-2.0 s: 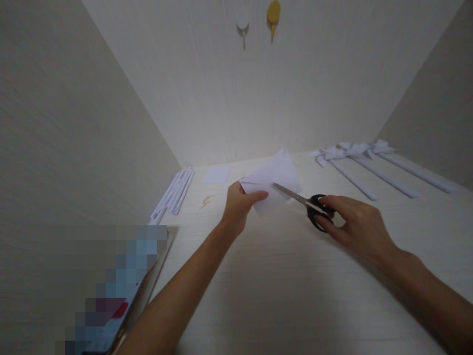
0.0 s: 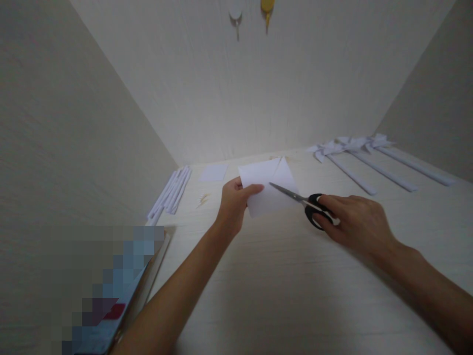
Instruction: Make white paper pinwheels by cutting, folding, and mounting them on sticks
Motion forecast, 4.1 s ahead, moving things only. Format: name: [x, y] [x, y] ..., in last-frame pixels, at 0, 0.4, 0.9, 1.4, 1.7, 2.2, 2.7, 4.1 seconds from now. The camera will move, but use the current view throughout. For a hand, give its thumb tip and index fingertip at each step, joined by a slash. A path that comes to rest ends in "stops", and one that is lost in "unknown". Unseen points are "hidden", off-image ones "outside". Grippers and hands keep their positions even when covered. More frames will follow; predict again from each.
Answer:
white paper square with diagonal slits: [268, 185] [274, 180] [278, 182] [278, 183] [276, 184] [276, 184] [277, 184] [264, 186]
black-handled scissors: [304, 201] [308, 211] [313, 211] [312, 211] [313, 211] [312, 211] [312, 212] [310, 190]
right hand: [316, 212]/[323, 213] [322, 214]/[321, 238] [322, 212]/[331, 238] [324, 206]/[330, 237] [323, 211]/[331, 235] [331, 217]/[331, 237] [332, 217]/[334, 238] [313, 202]/[316, 212]

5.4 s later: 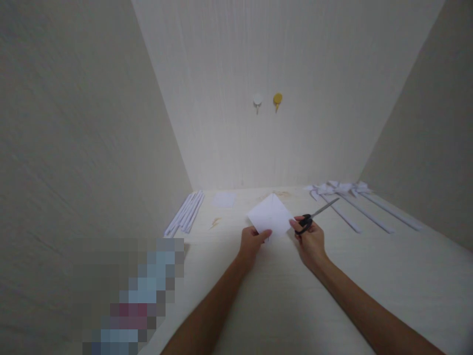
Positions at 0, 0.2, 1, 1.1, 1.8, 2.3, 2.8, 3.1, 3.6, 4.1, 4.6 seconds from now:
white paper square with diagonal slits: [271, 215] [264, 213] [257, 217] [258, 217] [259, 217] [262, 216] stops
black-handled scissors: [311, 217] [306, 217] [290, 225] stops
left hand: [272, 231]/[271, 234] [269, 227]/[269, 228] [266, 226]/[264, 223] [266, 226]/[264, 225] [269, 228]/[268, 230] [271, 229]/[271, 230] stops
right hand: [291, 221]/[296, 220] [287, 223]/[290, 224] [273, 241]/[275, 233] [272, 243]/[274, 235] [271, 240]/[275, 236] [273, 236]/[272, 240] stops

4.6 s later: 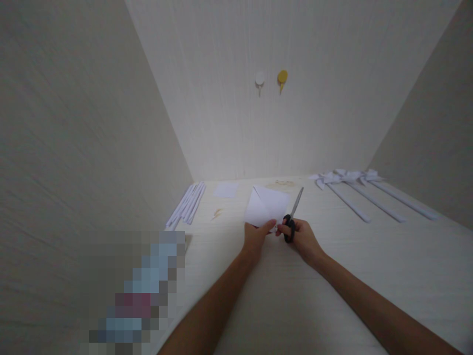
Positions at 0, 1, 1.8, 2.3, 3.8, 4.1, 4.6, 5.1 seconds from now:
white paper square with diagonal slits: [266, 206] [251, 201] [241, 200] [241, 199] [266, 207] stops
black-handled scissors: [291, 217] [287, 216] [277, 234] [277, 235] [293, 214] stops
left hand: [276, 220]/[274, 220] [263, 213]/[263, 216] [253, 209]/[253, 209] [254, 210]/[254, 211] [274, 221]/[275, 226] [273, 220]/[274, 225] [274, 222]/[274, 229] [275, 224]/[274, 222]
right hand: [277, 226]/[278, 233] [276, 224]/[281, 233] [272, 242]/[290, 254] [271, 241]/[290, 254] [276, 226]/[283, 228] [276, 230]/[282, 229] [276, 231]/[284, 229] [274, 232]/[277, 226]

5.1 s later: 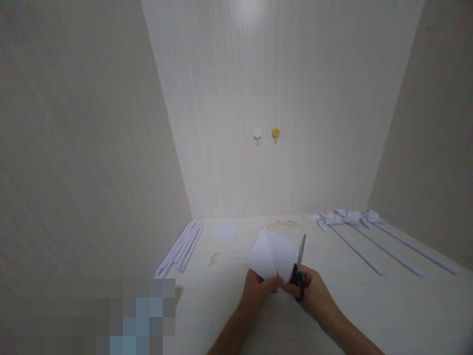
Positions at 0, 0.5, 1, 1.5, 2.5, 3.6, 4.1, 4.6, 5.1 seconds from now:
white paper square with diagonal slits: [272, 254] [272, 253] [268, 253] [272, 259] [264, 258] [272, 263] [251, 255] [243, 253] [263, 258]
black-handled scissors: [298, 267] [313, 254] [305, 263] [303, 262] [301, 268] [306, 266] [292, 268] [284, 290] [305, 263]
left hand: [282, 277]/[280, 273] [270, 267]/[270, 271] [276, 268]/[274, 275] [283, 274]/[280, 265] [278, 267]/[273, 264] [286, 274]/[285, 274] [263, 258]/[265, 264] [254, 253]/[257, 257] [277, 265]/[277, 274]
right hand: [281, 288]/[283, 280] [293, 266]/[301, 269] [287, 270]/[296, 275] [286, 279]/[294, 277] [283, 287]/[289, 284] [285, 281]/[297, 281] [286, 277]/[292, 292] [280, 298]/[298, 321] [289, 278]/[292, 276]

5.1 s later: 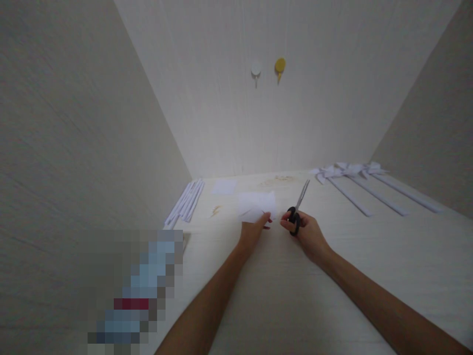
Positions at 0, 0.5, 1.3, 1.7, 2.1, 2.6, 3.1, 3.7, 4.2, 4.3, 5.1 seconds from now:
white paper square with diagonal slits: [257, 207] [262, 210] [263, 210] [252, 206] [241, 205] stops
black-handled scissors: [296, 209] [291, 213] [290, 213] [289, 213] [280, 233] stops
left hand: [270, 212]/[270, 219] [275, 216]/[276, 226] [275, 218]/[276, 228] [264, 210]/[265, 214] [250, 205]/[253, 208] stops
right hand: [280, 222]/[283, 220] [277, 224]/[280, 226] [276, 225]/[281, 227] [276, 223]/[283, 226] [274, 242]/[293, 247] stops

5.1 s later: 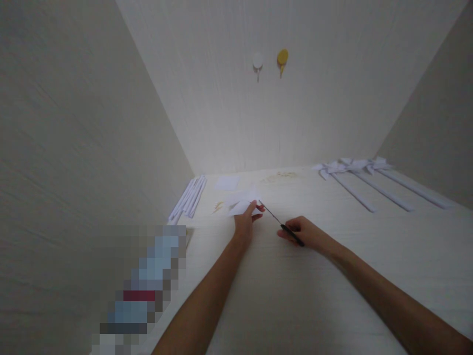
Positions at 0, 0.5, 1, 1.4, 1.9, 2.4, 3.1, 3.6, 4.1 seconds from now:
white paper square with diagonal slits: [245, 200] [265, 204] [268, 203] [267, 203] [268, 203] [272, 204] [272, 206] [272, 202] [261, 200]
black-handled scissors: [282, 225] [300, 203] [296, 206] [296, 206] [298, 205] [298, 204] [317, 199] [307, 203] [296, 207]
left hand: [256, 200]/[257, 204] [276, 211]/[276, 218] [279, 213]/[278, 220] [278, 212]/[277, 219] [278, 213]/[278, 220] [266, 209]/[270, 206] [271, 210]/[268, 205] [277, 210]/[272, 202] [266, 205]/[260, 196]
right hand: [277, 235]/[294, 242] [286, 211]/[287, 220] [281, 221]/[287, 219] [283, 223]/[286, 219] [284, 221]/[287, 218] [285, 222]/[293, 219] [297, 203]/[301, 207] [288, 211]/[294, 212] [278, 223]/[284, 220]

